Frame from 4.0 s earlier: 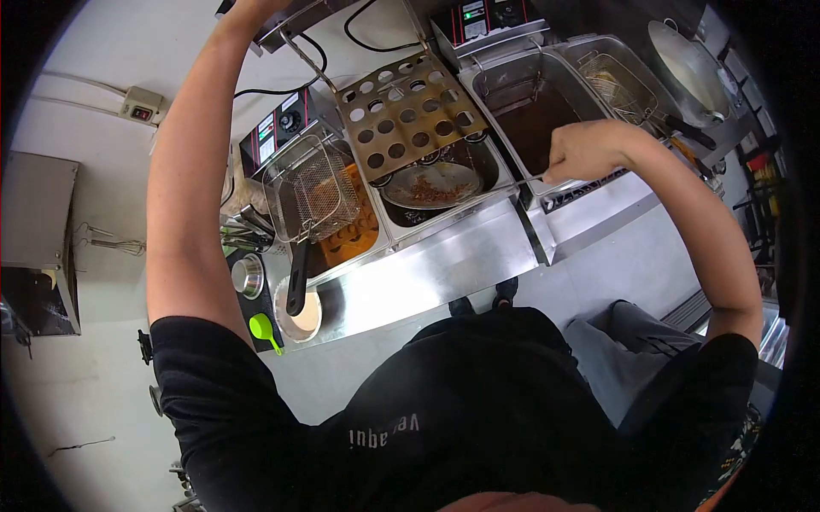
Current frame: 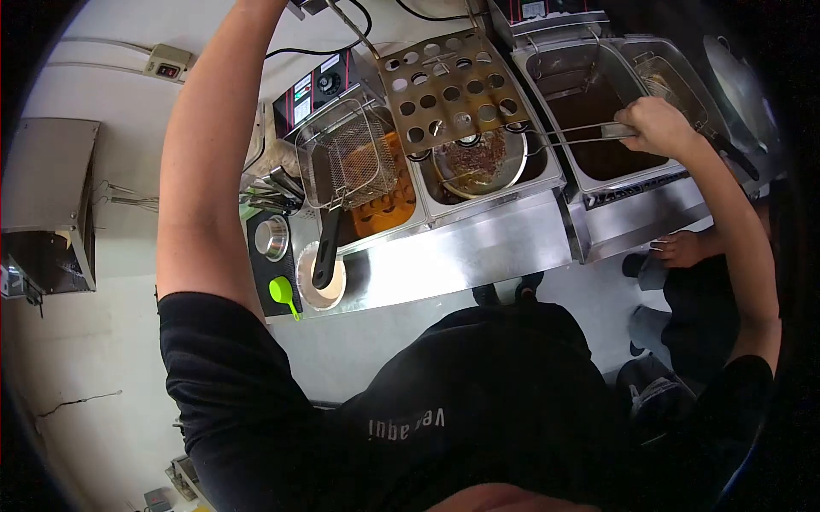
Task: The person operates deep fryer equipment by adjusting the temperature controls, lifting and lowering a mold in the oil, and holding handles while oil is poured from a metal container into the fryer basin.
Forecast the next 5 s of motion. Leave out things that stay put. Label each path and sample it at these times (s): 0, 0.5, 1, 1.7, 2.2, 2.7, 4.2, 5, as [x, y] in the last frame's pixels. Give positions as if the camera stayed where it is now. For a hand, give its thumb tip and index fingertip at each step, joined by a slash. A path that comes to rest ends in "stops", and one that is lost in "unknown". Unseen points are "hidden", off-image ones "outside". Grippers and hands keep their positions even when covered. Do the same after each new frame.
round mesh strainer with long handle: hidden hidden [479, 147] [489, 126] [484, 152] [509, 163] [484, 181] [476, 143]
fryer control box with heating element and perforated plate: hidden hidden [450, 66] [442, 59] [445, 64] [412, 31] [421, 98] [437, 64]

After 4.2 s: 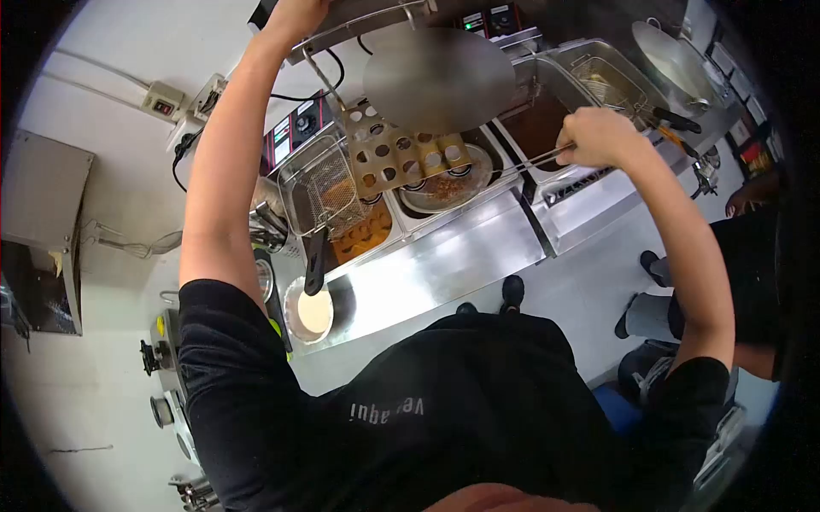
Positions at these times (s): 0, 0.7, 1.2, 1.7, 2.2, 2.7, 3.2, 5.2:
round mesh strainer with long handle: [447, 179] [438, 157] [440, 133] [445, 149] [451, 168] [445, 159] [443, 141] [446, 178]
fryer control box with heating element and perforated plate: [387, 122] [398, 93] [393, 98] [393, 93] [394, 87] [391, 84] [368, 47] [394, 99]
right hand: [567, 161]/[567, 151] [540, 161]/[545, 155] [546, 118]/[538, 104] unknown

